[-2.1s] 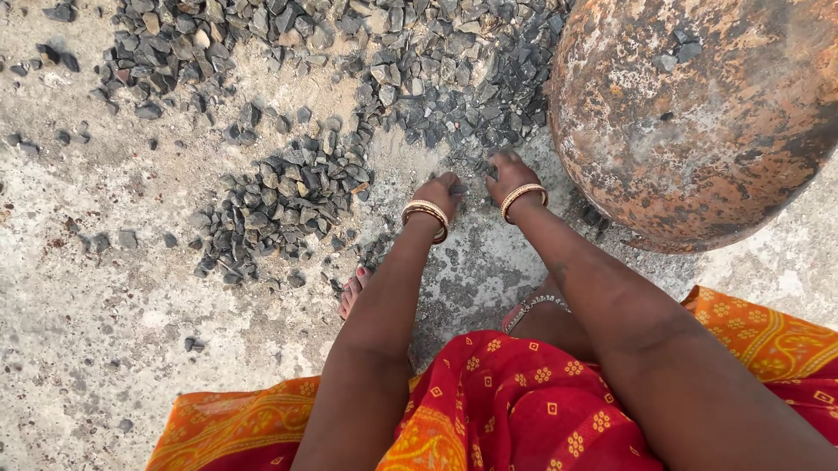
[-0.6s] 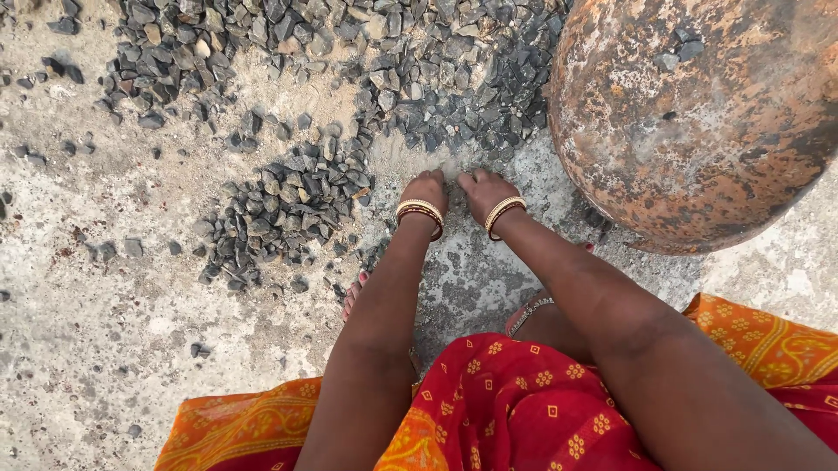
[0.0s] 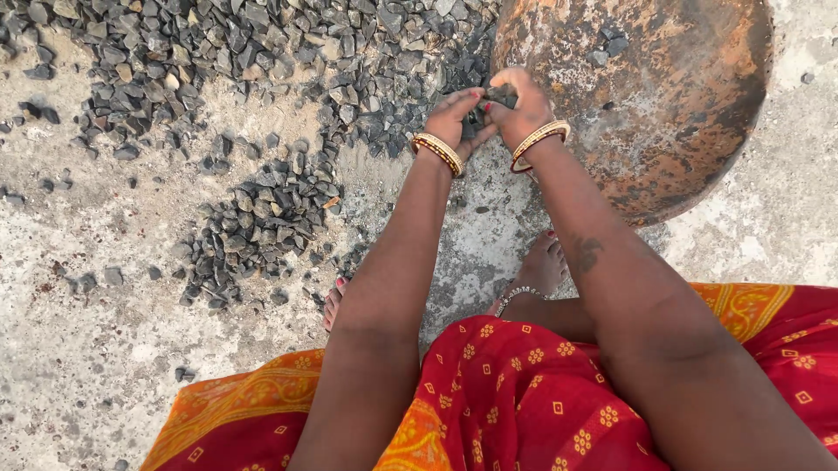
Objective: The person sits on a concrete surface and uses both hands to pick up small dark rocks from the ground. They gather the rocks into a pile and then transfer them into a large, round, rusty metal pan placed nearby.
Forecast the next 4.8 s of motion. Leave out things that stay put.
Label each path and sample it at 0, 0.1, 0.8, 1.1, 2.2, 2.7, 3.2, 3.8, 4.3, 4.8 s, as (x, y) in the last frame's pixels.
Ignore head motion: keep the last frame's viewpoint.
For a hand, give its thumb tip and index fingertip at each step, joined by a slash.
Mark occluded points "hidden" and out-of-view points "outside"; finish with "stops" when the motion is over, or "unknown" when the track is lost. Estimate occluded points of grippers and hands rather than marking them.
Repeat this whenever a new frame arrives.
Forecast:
handful of small dark rocks: (482, 107) (521, 106) (497, 93) stops
left hand: (475, 95)/(479, 91) (514, 84)/(517, 79) (387, 136)/(383, 130) (305, 180)/(290, 174) (412, 206)/(400, 168) (351, 205)/(318, 180) (367, 211)/(357, 191) (323, 215)/(309, 201) (323, 195)/(311, 181) (305, 182)/(280, 167)
right hand: (491, 109)/(495, 86) (533, 102)/(534, 82) (450, 136)/(447, 127) (432, 194)/(430, 184) (438, 190)/(439, 180) (438, 192)/(439, 181) (435, 186)/(438, 180) (365, 176)/(367, 166) (362, 156)/(366, 146) (379, 157)/(374, 133)

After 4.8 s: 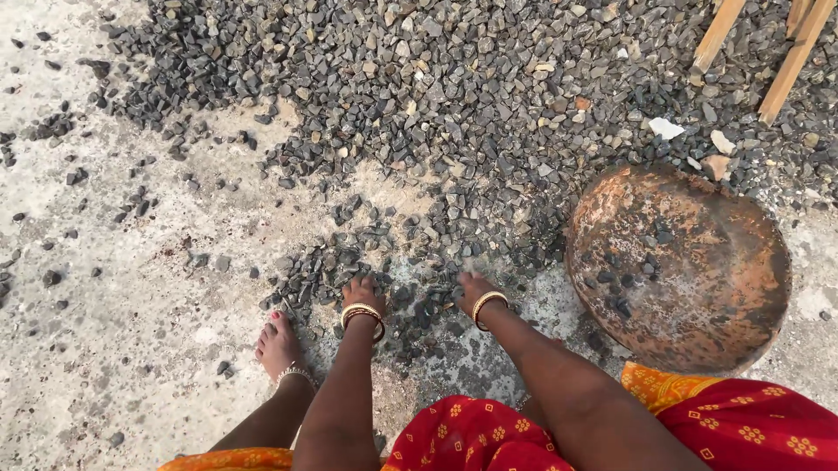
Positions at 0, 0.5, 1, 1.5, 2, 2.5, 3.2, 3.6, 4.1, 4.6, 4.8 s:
handful of small dark rocks: (422, 298) (423, 323) (433, 325) (436, 328) (439, 329) (437, 333) (429, 344) (421, 324) (430, 342) stops
left hand: (385, 298)/(370, 276) (402, 338)/(411, 317) (419, 353)/(425, 334) (421, 360)/(431, 331) (427, 359)/(432, 346) (422, 341)/(418, 333) (387, 304)/(392, 278) (389, 327)/(397, 312) (403, 333)/(408, 323) (413, 327)/(408, 322) (418, 364)/(414, 345)
right hand: (459, 303)/(461, 281) (453, 339)/(444, 317) (459, 351)/(446, 335) (457, 348)/(446, 339) (464, 353)/(454, 343) (475, 360)/(454, 342) (471, 365)/(459, 357) (452, 268)/(447, 263) (424, 269)/(415, 248) (456, 377)/(454, 349) (459, 370)/(457, 349)

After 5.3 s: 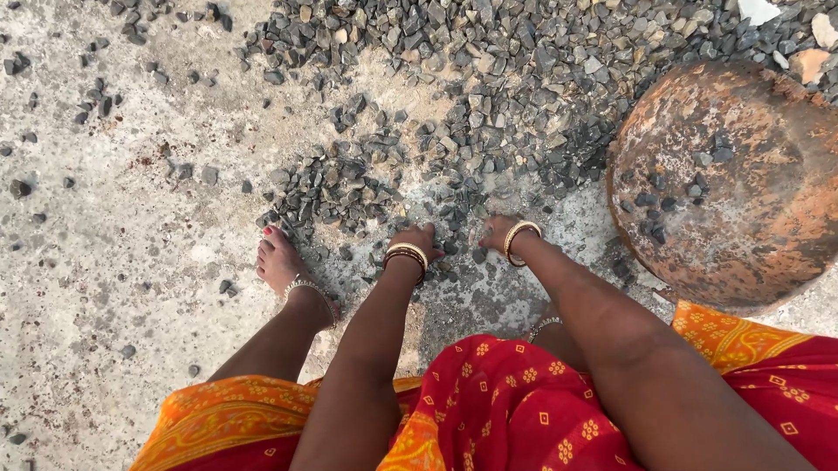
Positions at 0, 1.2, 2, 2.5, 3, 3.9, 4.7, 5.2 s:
handful of small dark rocks: (456, 233) (433, 239) (397, 211) (457, 211) (455, 215) (465, 210) (497, 158) (506, 172)
left hand: (441, 254)/(426, 234) (404, 226)/(401, 216) (394, 197)/(397, 194) (435, 227)/(442, 210) (427, 221)/(424, 213) (438, 204)/(434, 200) (481, 128)/(483, 137) (495, 155)/(492, 151)
right hand: (481, 244)/(487, 229) (456, 245)/(454, 232) (483, 203)/(472, 200) (479, 213)/(479, 212) (497, 192)/(499, 196) (484, 199)/(489, 206) (486, 139)/(482, 147) (500, 150)/(497, 159)

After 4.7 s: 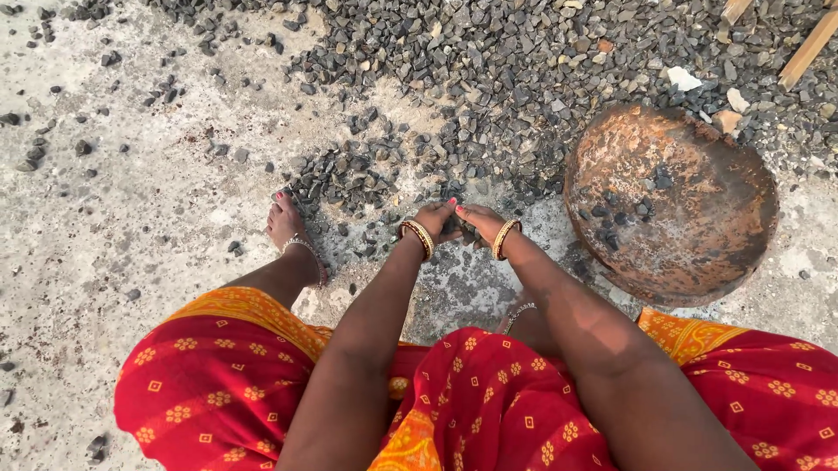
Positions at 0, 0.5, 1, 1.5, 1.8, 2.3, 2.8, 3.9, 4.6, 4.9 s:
handful of small dark rocks: (462, 226) (471, 240) (608, 223) (618, 228) (610, 243) stops
handful of small dark rocks: hidden hidden hidden hidden hidden (475, 254) (453, 260) (448, 268) (477, 259) (463, 268)
left hand: (455, 199)/(457, 207) (466, 223)/(464, 220) (588, 214)/(586, 208) (557, 199)/(556, 196) (459, 194)/(459, 191) (388, 255)/(375, 244) (373, 280)/(362, 266) (392, 280)/(403, 262) (373, 261)/(369, 262) (388, 286)/(388, 279)
right hand: (458, 208)/(454, 215) (469, 220)/(466, 228) (616, 203)/(610, 205) (624, 219)/(623, 213) (579, 198)/(578, 193) (474, 259)/(474, 250) (455, 276)/(455, 256) (449, 280)/(450, 264) (473, 248)/(474, 251) (460, 277)/(466, 259)

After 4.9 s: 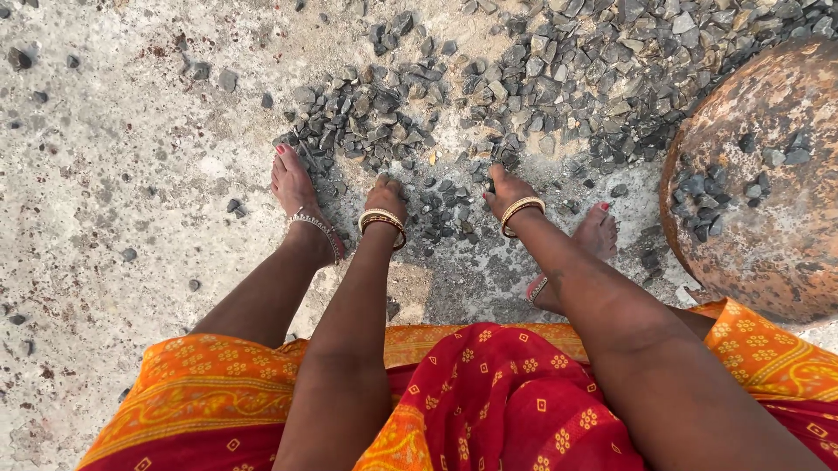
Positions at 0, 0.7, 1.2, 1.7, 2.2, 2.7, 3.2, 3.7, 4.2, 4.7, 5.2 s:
handful of small dark rocks: (490, 186) (517, 164) (487, 163) (528, 170) (526, 183) (552, 176) (522, 172) (517, 180) (548, 150) (520, 170) (518, 172)
left hand: (399, 203)/(399, 194) (409, 194)/(407, 191) (383, 167)/(386, 166) (401, 176)/(399, 162) (395, 177)/(398, 168) (414, 155)/(422, 151) (462, 173)/(472, 157) (452, 179)/(461, 167) (455, 170)/(452, 166) (449, 176)/(447, 171) (480, 178)/(487, 164)
right hand: (485, 196)/(495, 173) (520, 138)/(516, 152) (483, 176)/(487, 146) (528, 147)/(518, 142) (516, 161)/(512, 155) (556, 151)/(550, 154) (513, 177)/(523, 156) (511, 187)/(517, 172) (567, 128)/(545, 134) (511, 169)/(511, 159) (507, 177)/(513, 169)

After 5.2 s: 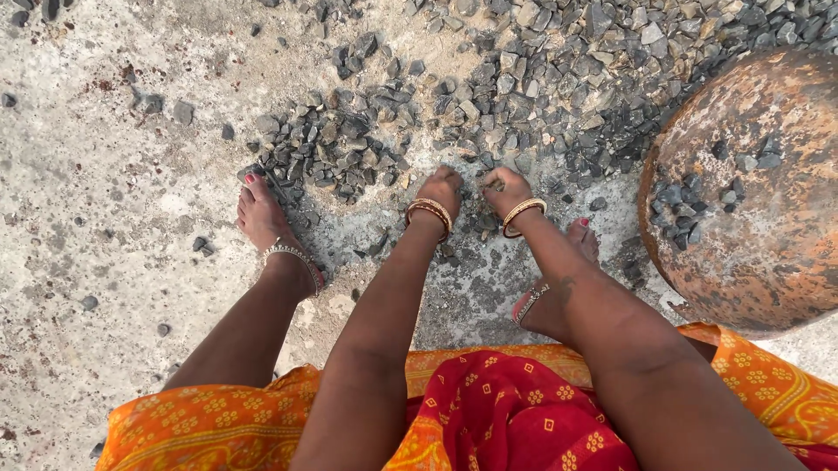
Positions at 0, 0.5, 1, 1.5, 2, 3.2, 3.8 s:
handful of small dark rocks: (492, 186) (526, 179) (674, 144) (659, 175) stops
left hand: (456, 194)/(461, 179) (445, 183)/(444, 175) (664, 137)/(662, 124) (632, 145)/(623, 128) (397, 195)/(376, 166) (424, 232)/(416, 206) (412, 215)/(412, 202)
right hand: (482, 191)/(487, 183) (519, 160)/(519, 151) (682, 126)/(682, 110) (651, 132)/(646, 130) (483, 178)/(489, 158) (447, 227)/(444, 212) (444, 185)/(454, 190)

